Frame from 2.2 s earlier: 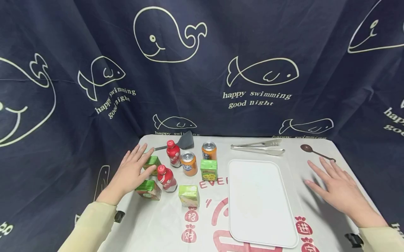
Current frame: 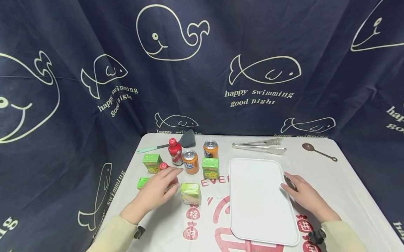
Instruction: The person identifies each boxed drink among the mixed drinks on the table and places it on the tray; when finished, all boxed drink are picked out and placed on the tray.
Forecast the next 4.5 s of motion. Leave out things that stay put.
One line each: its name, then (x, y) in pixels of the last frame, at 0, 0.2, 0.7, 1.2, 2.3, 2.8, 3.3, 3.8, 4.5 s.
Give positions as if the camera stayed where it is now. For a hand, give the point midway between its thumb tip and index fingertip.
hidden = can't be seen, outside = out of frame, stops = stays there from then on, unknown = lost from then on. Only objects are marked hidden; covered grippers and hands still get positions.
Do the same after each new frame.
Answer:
pale green juice box: (191, 194) (191, 194) (191, 194) (191, 194) (191, 194) (191, 194) (193, 193) (200, 191) (221, 185)
left hand: (184, 178) (187, 182) (189, 188) (189, 191) (190, 191) (190, 190) (192, 190) (199, 188) (220, 182)

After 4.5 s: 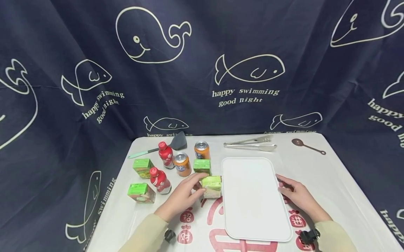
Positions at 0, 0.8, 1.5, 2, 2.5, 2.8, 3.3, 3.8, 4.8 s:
pale green juice box: (212, 186) (237, 175) (250, 167) (259, 164) (262, 162) stops
left hand: (212, 183) (237, 171) (251, 162) (260, 158) (263, 156) (264, 156) (262, 157) (253, 161) (210, 157)

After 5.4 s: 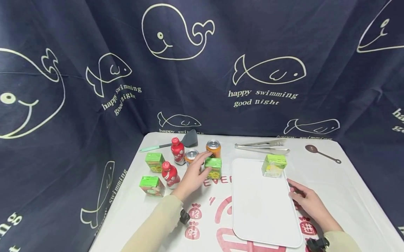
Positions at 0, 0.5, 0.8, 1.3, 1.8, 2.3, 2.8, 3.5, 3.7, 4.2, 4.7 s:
green juice box with yellow flowers: (213, 168) (214, 168) (213, 168) (213, 169) (214, 169) (214, 169) (216, 168) (229, 165) (233, 164) (243, 164) (249, 165)
left hand: (215, 160) (216, 163) (216, 163) (215, 163) (215, 164) (215, 165) (218, 163) (230, 159) (235, 158) (245, 159) (251, 159)

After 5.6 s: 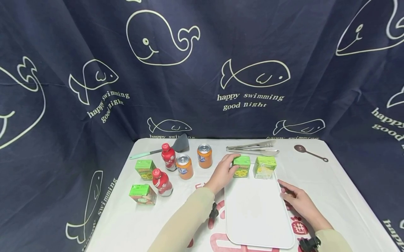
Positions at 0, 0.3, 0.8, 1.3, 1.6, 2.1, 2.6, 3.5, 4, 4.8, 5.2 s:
left hand: (244, 160) (244, 160) (244, 160) (243, 163) (236, 164) (210, 162) (192, 160) (164, 156) (149, 160) (146, 164) (146, 165)

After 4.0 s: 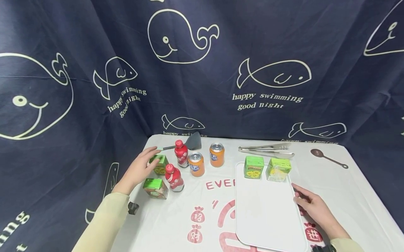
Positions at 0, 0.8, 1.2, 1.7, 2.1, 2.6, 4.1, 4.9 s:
green juice box with yellow flowers: (160, 165) (159, 164) (159, 164) (159, 164) (159, 164) (159, 164) (165, 151) (186, 152)
left hand: (163, 156) (160, 159) (160, 160) (160, 160) (159, 160) (158, 160) (163, 146) (186, 147)

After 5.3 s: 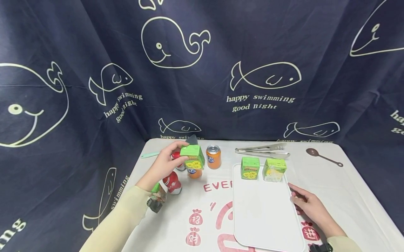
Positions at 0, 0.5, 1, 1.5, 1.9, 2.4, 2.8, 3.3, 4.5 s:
green juice box with yellow flowers: (193, 157) (204, 161) (218, 166) (234, 172) (247, 179) (261, 183) (271, 186) (277, 188) (280, 188)
left hand: (192, 152) (205, 157) (219, 162) (236, 168) (250, 174) (265, 179) (274, 181) (281, 183) (285, 183)

